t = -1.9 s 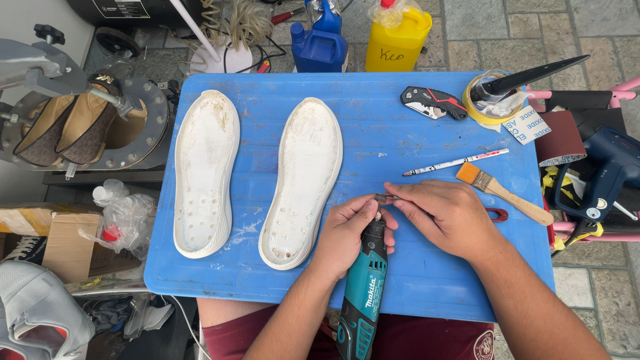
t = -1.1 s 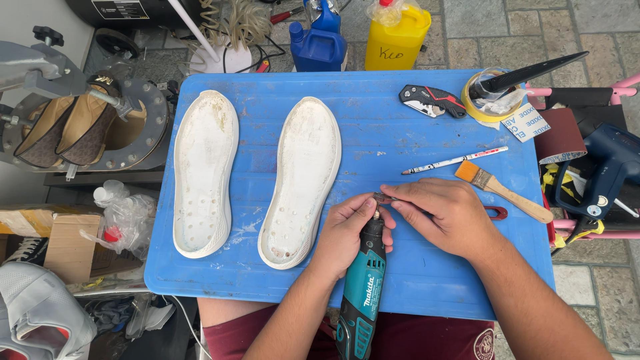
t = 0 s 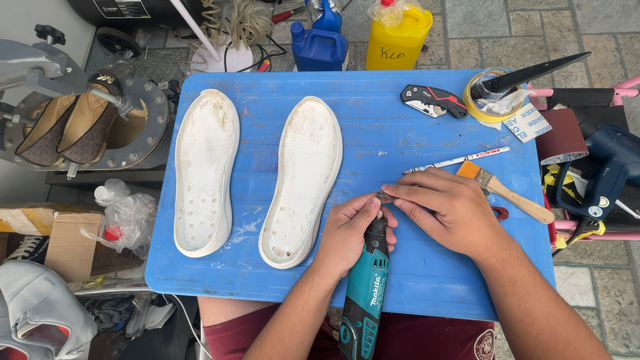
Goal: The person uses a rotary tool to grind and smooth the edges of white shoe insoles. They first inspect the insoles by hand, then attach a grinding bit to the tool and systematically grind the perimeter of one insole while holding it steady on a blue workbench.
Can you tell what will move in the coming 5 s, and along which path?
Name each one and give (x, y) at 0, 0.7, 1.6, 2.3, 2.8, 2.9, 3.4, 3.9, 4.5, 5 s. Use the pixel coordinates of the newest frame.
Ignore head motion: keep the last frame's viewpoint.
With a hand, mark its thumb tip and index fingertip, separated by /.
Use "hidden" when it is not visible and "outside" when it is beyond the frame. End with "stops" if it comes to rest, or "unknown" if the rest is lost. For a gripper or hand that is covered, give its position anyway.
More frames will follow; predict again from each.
teal Makita rotary tool: (367, 282) (366, 284) (364, 275) (425, 197) (421, 199) (422, 196) (431, 204) (447, 193) (425, 210) (419, 211)
white shoe sole: (302, 182) (302, 182) (302, 182) (302, 182) (302, 182) (302, 182) (310, 185) (302, 176) (318, 187) (338, 192)
red and metal snap-off cutter: hidden hidden (478, 207) (485, 211) (485, 211) (485, 211) (485, 211) (416, 176) (426, 179) (433, 181)
left hand: (374, 199)/(394, 210) (375, 199)/(394, 204) (359, 188)/(381, 187) (417, 257)/(385, 197) (431, 280)/(401, 230) (433, 279)/(403, 229) (309, 177)/(273, 148) (282, 173)/(298, 136) (275, 153)/(318, 142) (318, 157)/(331, 138)
right hand: (399, 205)/(387, 188) (396, 204)/(388, 190) (405, 186)/(397, 170) (433, 200)/(400, 171) (438, 192)/(401, 166) (438, 191)/(402, 166) (425, 180)/(409, 173) (445, 167)/(425, 164) (436, 188)/(395, 183) (426, 193)/(387, 188)

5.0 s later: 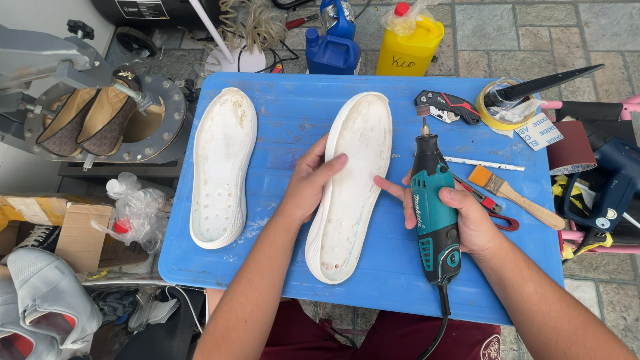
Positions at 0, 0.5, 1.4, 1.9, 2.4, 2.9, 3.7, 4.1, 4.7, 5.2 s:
teal Makita rotary tool: (435, 205) (447, 209) (439, 192) (439, 189) (437, 191) (434, 206) (424, 223) (424, 231) (427, 218) (426, 228)
white shoe sole: (351, 187) (323, 192) (331, 220) (332, 223) (330, 222) (331, 222) (331, 223) (333, 223) stops
left hand: (335, 150)/(347, 133) (329, 151)/(335, 107) (349, 177)/(366, 122) (350, 178)/(368, 124) (350, 178)/(368, 125) (354, 179)/(369, 124) stops
right hand: (444, 187)/(403, 182) (451, 203)/(417, 183) (427, 213)/(418, 153) (424, 210)/(415, 150) (420, 213)/(411, 155) (422, 225)/(409, 170) (410, 240)/(398, 186) (408, 249)/(397, 194) (410, 239)/(401, 185) (410, 248)/(399, 192)

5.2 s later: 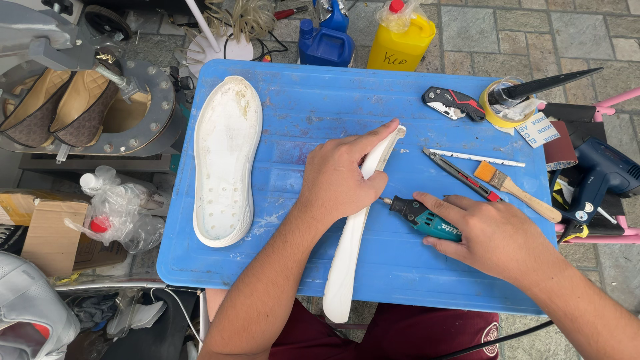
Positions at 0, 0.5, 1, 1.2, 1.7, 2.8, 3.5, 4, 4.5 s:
right hand: (424, 245)/(412, 190) (423, 248)/(411, 193) (424, 253)/(410, 200) (421, 249)/(410, 197) (423, 250)/(412, 197) (425, 256)/(412, 203) (426, 248)/(413, 194) (426, 248)/(413, 194) (426, 255)/(411, 202)

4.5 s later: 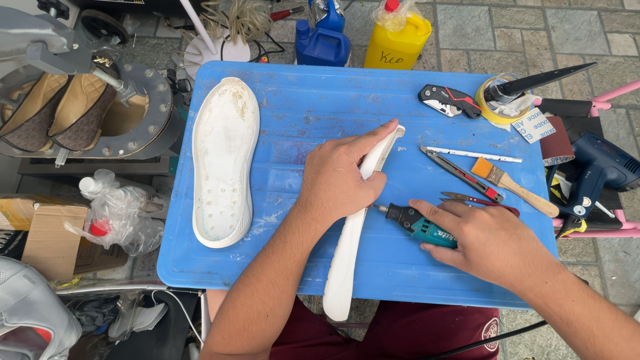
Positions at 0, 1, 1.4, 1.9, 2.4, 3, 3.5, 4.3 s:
teal Makita rotary tool: (436, 232) (478, 217) (445, 174) (429, 165) (429, 168) (469, 190) (461, 205) (438, 194)
white shoe sole: (353, 222) (332, 205) (337, 210) (338, 210) (338, 210) (348, 216) (327, 216) (333, 216)
left hand: (375, 175)/(397, 121) (333, 160)/(341, 111) (352, 181)/(350, 155) (419, 220)/(373, 216) (380, 172)/(353, 178) (362, 202)/(340, 132) (344, 179)/(376, 119) (371, 151)/(384, 119)
right hand: (423, 252)/(407, 200) (470, 212)/(455, 175) (451, 147)/(442, 138) (430, 139)/(431, 135) (432, 144)/(431, 137) (450, 194)/(465, 143) (438, 225)/(444, 176) (423, 213)/(414, 159)

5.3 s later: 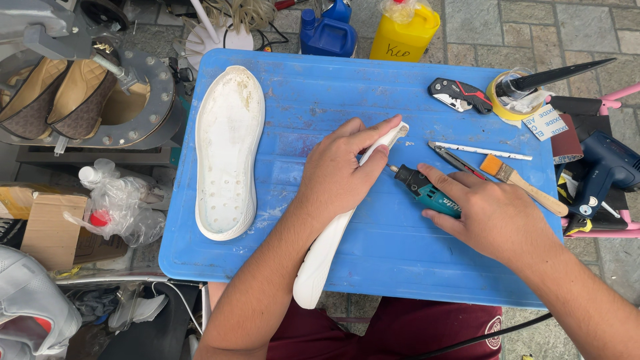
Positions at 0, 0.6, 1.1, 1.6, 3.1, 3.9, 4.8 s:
teal Makita rotary tool: (442, 202) (437, 215) (441, 202) (443, 196) (441, 205) (437, 212) (435, 219)
right hand: (422, 222)/(417, 170) (418, 232)/(409, 180) (424, 220)/(418, 168) (427, 213)/(423, 160) (424, 221)/(417, 170) (418, 226)/(412, 175) (415, 236)/(406, 183)

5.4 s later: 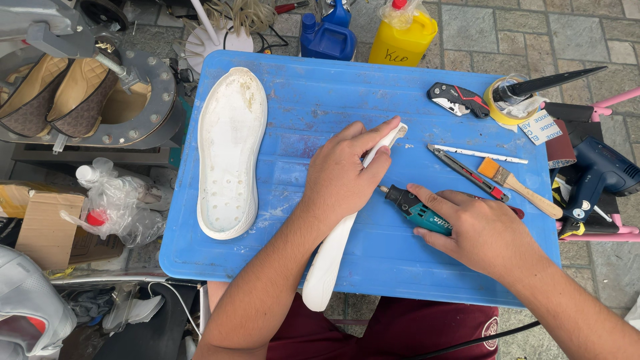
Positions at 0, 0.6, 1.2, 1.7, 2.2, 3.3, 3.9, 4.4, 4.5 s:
left hand: (385, 154)/(398, 119) (389, 154)/(401, 121) (387, 154)/(398, 120) (388, 154)/(398, 122) (387, 154)/(399, 121) (370, 166)/(387, 115) stops

